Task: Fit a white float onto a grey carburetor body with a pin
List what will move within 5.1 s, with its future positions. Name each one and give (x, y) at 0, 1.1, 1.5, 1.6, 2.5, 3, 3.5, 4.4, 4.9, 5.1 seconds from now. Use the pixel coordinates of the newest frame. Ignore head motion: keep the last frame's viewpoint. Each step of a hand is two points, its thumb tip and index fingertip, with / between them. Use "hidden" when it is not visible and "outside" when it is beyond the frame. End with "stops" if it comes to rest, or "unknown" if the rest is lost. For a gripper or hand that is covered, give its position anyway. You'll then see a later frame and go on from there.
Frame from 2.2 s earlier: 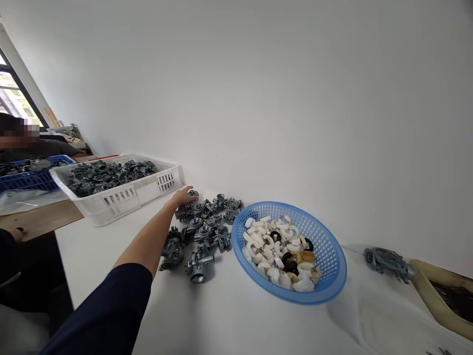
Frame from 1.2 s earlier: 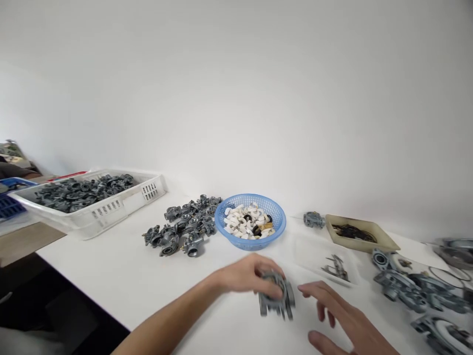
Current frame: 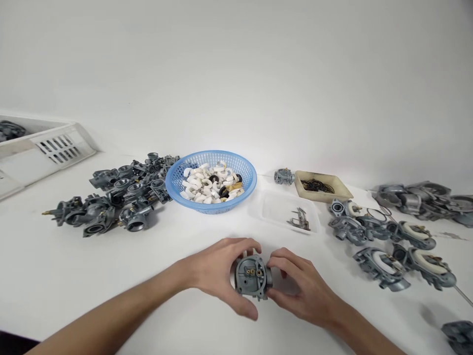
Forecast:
left hand: (253, 322)/(260, 257) (256, 309)/(250, 264) (255, 302)/(252, 262) (255, 302)/(251, 264) (256, 292)/(254, 257) (254, 281)/(256, 264) (254, 281)/(260, 260) (248, 279)/(253, 265) stops
right hand: (269, 287)/(267, 270) (186, 180)/(185, 174) (256, 259)/(242, 257) (276, 279)/(252, 267) (256, 257)/(251, 237) (262, 304)/(256, 255) (261, 307)/(257, 255) (291, 218)/(291, 211) (292, 211)/(293, 207) (291, 214)/(293, 210)

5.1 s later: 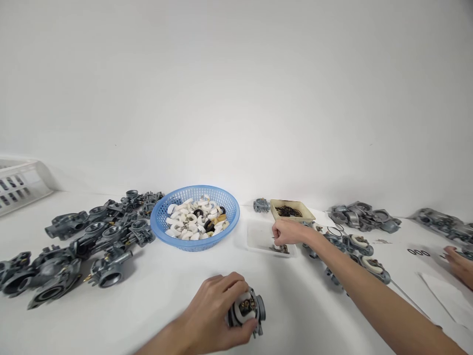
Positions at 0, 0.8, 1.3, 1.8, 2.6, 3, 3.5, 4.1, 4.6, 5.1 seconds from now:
thin metal pin: hidden hidden (259, 279) (254, 287) (255, 285) (255, 286) hidden hidden hidden hidden
left hand: (245, 316)/(248, 297) (245, 316)/(249, 296) (246, 314)/(252, 291) (246, 314)/(253, 291) (244, 311)/(253, 289) (245, 310)/(254, 289) (252, 312)/(253, 288) (253, 312)/(253, 288) (253, 330)/(250, 287) (251, 329)/(251, 295)
right hand: (273, 241)/(275, 237) (272, 239)/(268, 237) (260, 279)/(258, 274) (255, 288)/(255, 287) (254, 282)/(252, 285) (254, 282)/(251, 285) (260, 284)/(253, 273) (266, 295)/(255, 286) (265, 310)/(255, 289) (264, 317)/(257, 286)

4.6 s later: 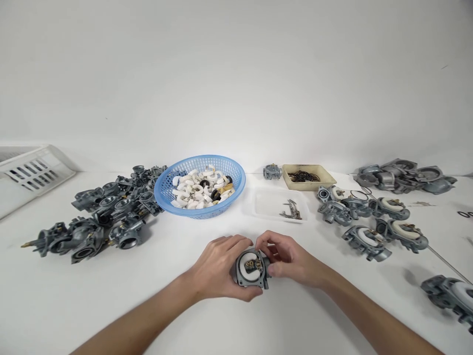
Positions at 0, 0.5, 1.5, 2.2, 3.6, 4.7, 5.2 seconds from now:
left hand: (257, 288)/(254, 252) (255, 287)/(255, 258) (252, 283)/(254, 256) (249, 277)/(250, 255) stops

